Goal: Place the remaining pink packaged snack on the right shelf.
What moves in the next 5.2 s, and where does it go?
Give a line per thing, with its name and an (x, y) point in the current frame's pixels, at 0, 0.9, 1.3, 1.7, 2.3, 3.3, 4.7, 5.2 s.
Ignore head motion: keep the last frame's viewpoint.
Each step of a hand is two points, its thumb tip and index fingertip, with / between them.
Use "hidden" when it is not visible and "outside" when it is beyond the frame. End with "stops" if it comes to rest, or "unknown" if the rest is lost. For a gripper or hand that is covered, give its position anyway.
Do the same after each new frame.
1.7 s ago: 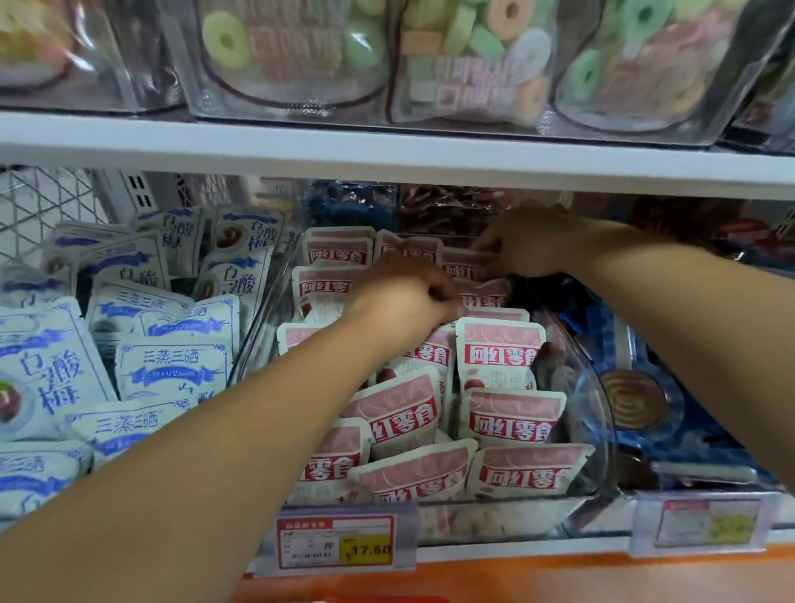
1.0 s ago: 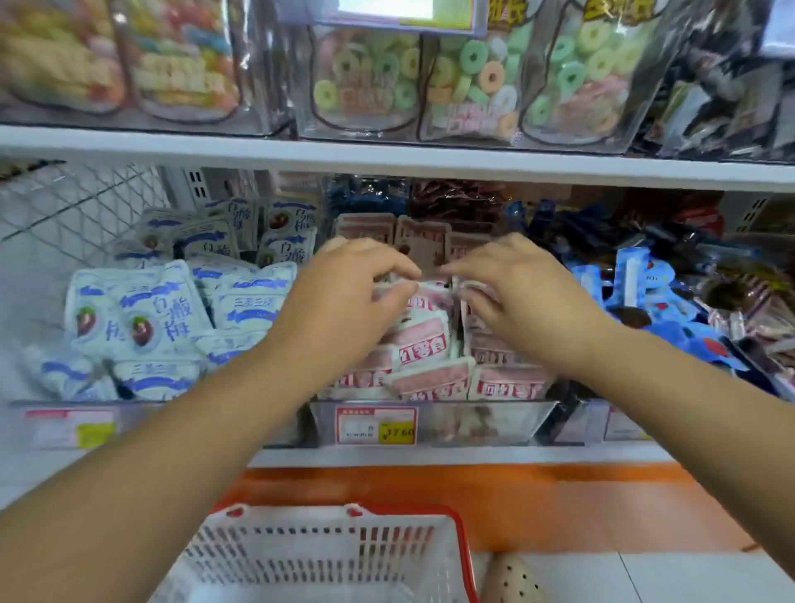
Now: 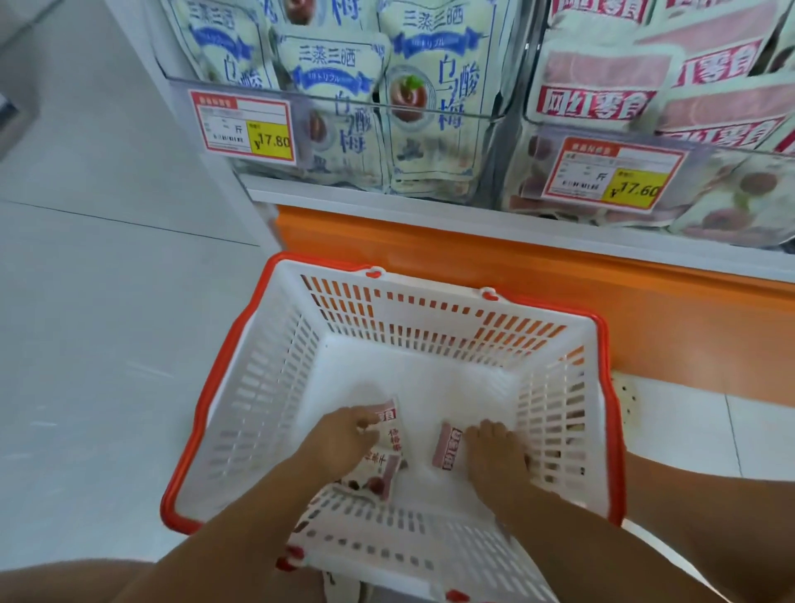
pink and white snack packet: (457, 449) (438, 351) (523, 294) outside outside (604, 4) hidden outside
pink and white snack packet: (531, 556) (531, 556) (531, 556) hidden hidden hidden (478, 486) (445, 410)
left hand: (377, 426)/(382, 412) (440, 365)/(456, 346) (502, 284)/(510, 294) (621, 5)/outside outside outside (383, 454)/(379, 427) (427, 424)/(416, 410)
right hand: (482, 484)/(482, 458) (477, 353)/(457, 346) (519, 303)/(512, 283) (723, 8)/outside outside (611, 4)/(648, 33) (483, 532)/(485, 461) (443, 410)/(456, 392)

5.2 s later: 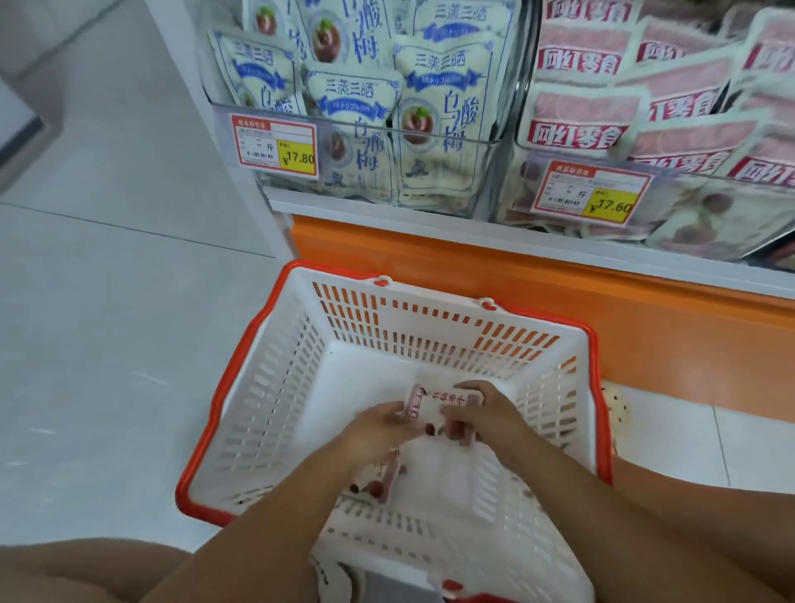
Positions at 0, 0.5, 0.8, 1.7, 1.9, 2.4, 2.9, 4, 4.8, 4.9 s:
pink and white snack packet: (443, 409) (439, 395) (455, 390) outside outside outside outside stops
pink and white snack packet: (385, 433) (385, 433) (385, 433) (385, 433) (385, 433) (385, 433) (385, 433) (392, 412) (452, 350) (456, 349)
left hand: (427, 422)/(416, 410) (424, 378)/(427, 370) (439, 390)/(445, 371) (556, 96)/outside (556, 100)/outside (541, 97)/outside (444, 188)/(454, 134) (376, 414)/(367, 400) (436, 369)/(441, 352) (438, 362)/(444, 347)
right hand: (441, 410)/(454, 393) (457, 401)/(464, 401) (470, 405)/(477, 403) outside outside outside (593, 14)/outside (401, 409)/(404, 414) (481, 350)/(465, 337) (488, 345)/(467, 335)

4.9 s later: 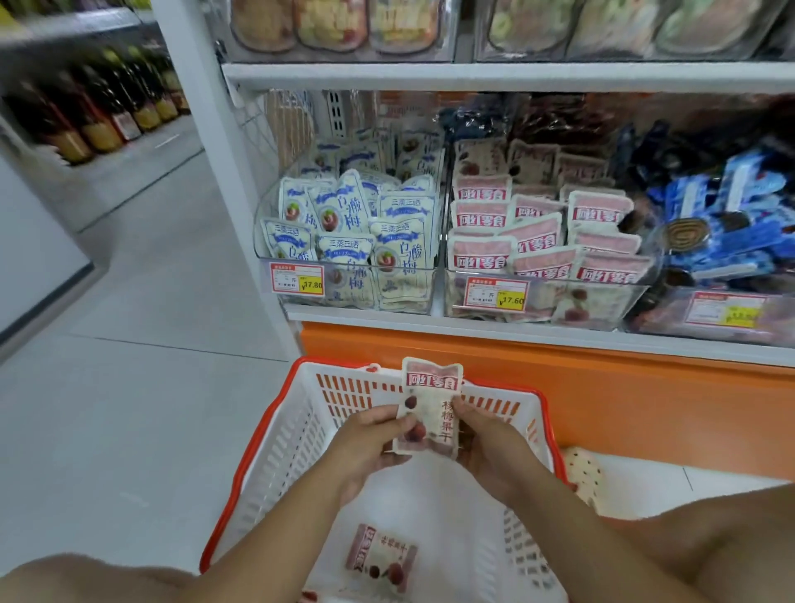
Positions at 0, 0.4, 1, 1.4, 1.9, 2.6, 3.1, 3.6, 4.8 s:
pink and white snack packet: (429, 408) (517, 240) (529, 159) stops
pink and white snack packet: (381, 558) (381, 558) (381, 558) (381, 558) (381, 558) (402, 530) (419, 428) (448, 395) (537, 193)
left hand: (415, 418)/(419, 408) (455, 283)/(457, 261) (453, 244)/(443, 193) (433, 250)/(435, 215) (360, 510)/(358, 482) (386, 514)/(379, 519) (407, 429)/(411, 419) (435, 383)/(446, 375) (465, 254)/(464, 233)
right hand: (451, 403)/(437, 399) (520, 246)/(520, 244) (526, 161)/(552, 160) (567, 137)/(575, 131) (429, 484)/(430, 473) (409, 542)/(419, 513) (424, 447)/(430, 448) (455, 394)/(452, 378) (561, 177)/(561, 172)

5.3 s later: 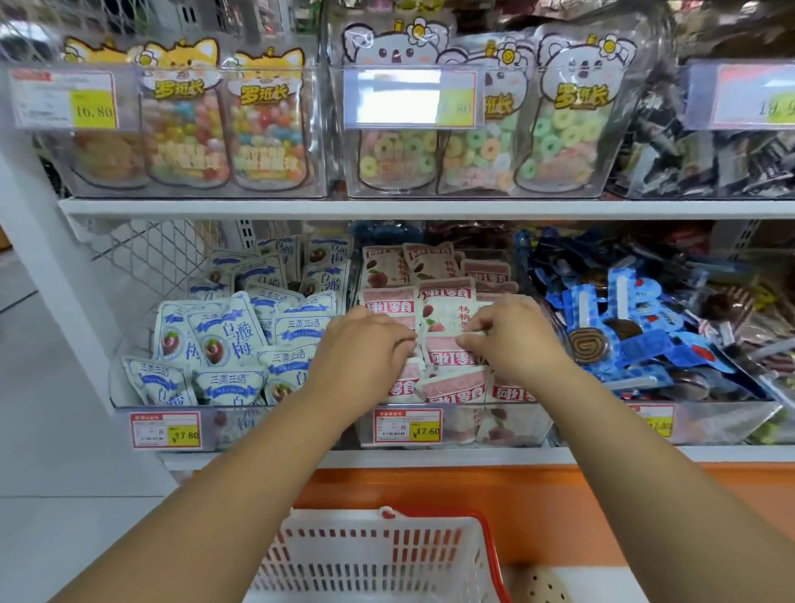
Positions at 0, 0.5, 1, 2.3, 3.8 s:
left hand: (414, 335)/(418, 330) (427, 307)/(422, 289) (406, 320)/(396, 310) (435, 336)/(420, 345) (378, 382)/(376, 368)
right hand: (455, 334)/(463, 337) (467, 311)/(481, 321) (467, 291)/(457, 286) (464, 341)/(477, 341) (425, 369)/(425, 358)

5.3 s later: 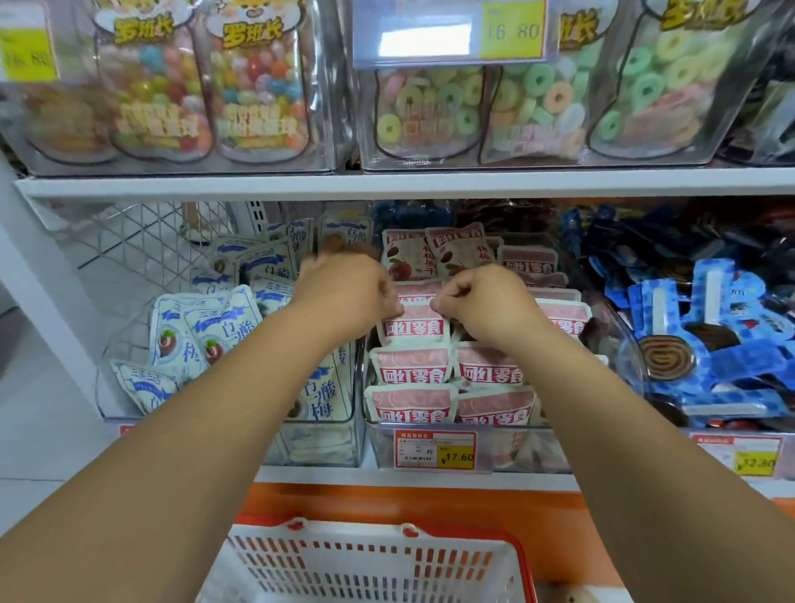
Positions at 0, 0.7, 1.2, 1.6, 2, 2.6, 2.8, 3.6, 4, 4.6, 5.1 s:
left hand: (404, 301)/(394, 296) (407, 302)/(408, 281) (442, 290)/(443, 271) (451, 290)/(446, 267) (487, 315)/(491, 288) (539, 338)/(538, 308) (538, 333)/(539, 307) (239, 337)/(244, 289) (219, 390)/(224, 370) (247, 397)/(241, 382) (237, 330)/(249, 295)
right hand: (442, 291)/(442, 300) (472, 341)/(475, 271) (446, 277)/(437, 260) (519, 253)/(507, 248) (556, 312)/(561, 316) (563, 281)/(562, 277) (572, 271)/(551, 261) (344, 332)/(337, 304) (313, 380)/(342, 375) (326, 293)/(327, 273) (310, 270)/(313, 274)

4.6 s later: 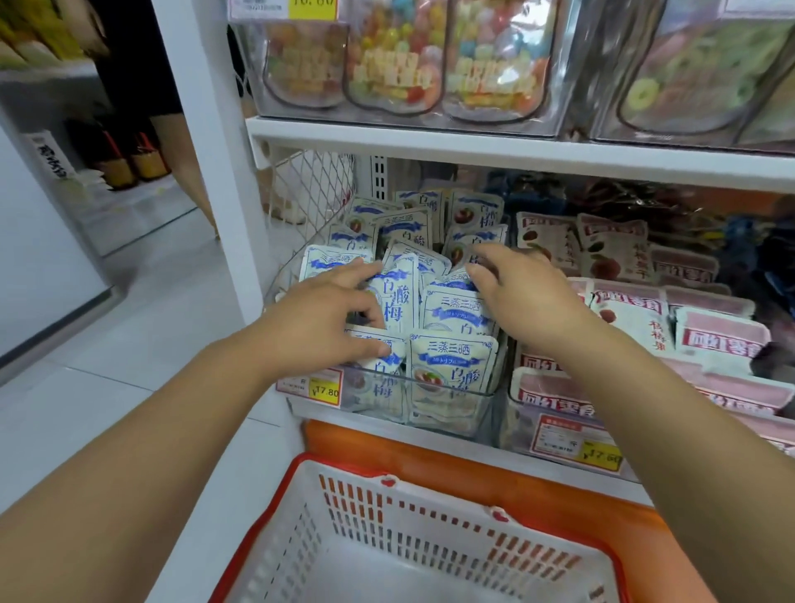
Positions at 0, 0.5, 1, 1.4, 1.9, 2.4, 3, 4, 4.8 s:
left hand: (388, 355)/(383, 339) (385, 289)/(396, 258) (384, 289)/(395, 251) (401, 266)/(405, 243) (414, 254)/(416, 237) (405, 252)/(406, 228) (326, 309)/(338, 278) (306, 295)/(312, 289) (384, 352)/(397, 320)
right hand: (472, 267)/(468, 247) (455, 242)/(452, 246) (464, 210)/(469, 221) (459, 234)/(474, 221) (428, 225)/(447, 218) (409, 216)/(412, 199) (391, 236)/(380, 221) (379, 329)/(402, 330) (445, 351)/(445, 316)

